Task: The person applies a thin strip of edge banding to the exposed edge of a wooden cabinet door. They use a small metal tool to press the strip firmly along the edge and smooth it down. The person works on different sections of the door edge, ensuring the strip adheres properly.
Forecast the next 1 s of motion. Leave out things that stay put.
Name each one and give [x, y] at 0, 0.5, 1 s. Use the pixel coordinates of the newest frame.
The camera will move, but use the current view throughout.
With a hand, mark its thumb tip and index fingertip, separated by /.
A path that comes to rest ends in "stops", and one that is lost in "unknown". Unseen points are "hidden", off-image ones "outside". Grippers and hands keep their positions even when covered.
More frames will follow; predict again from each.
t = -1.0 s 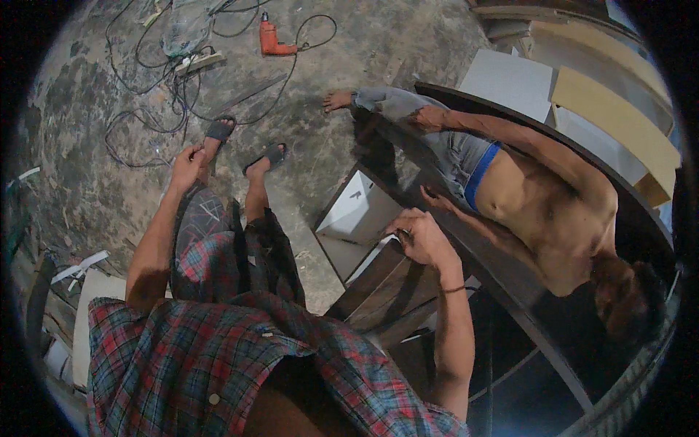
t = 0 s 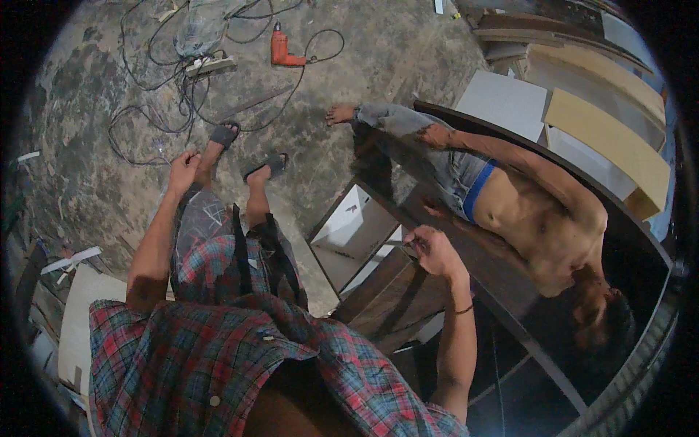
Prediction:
small metal tool: [412, 246] [423, 255] [444, 273]
left hand: [197, 156]/[197, 154] [205, 147]/[205, 144] [355, 209]/[361, 191]
right hand: [419, 245]/[412, 239] [423, 254]/[419, 251] [442, 282]/[443, 278]

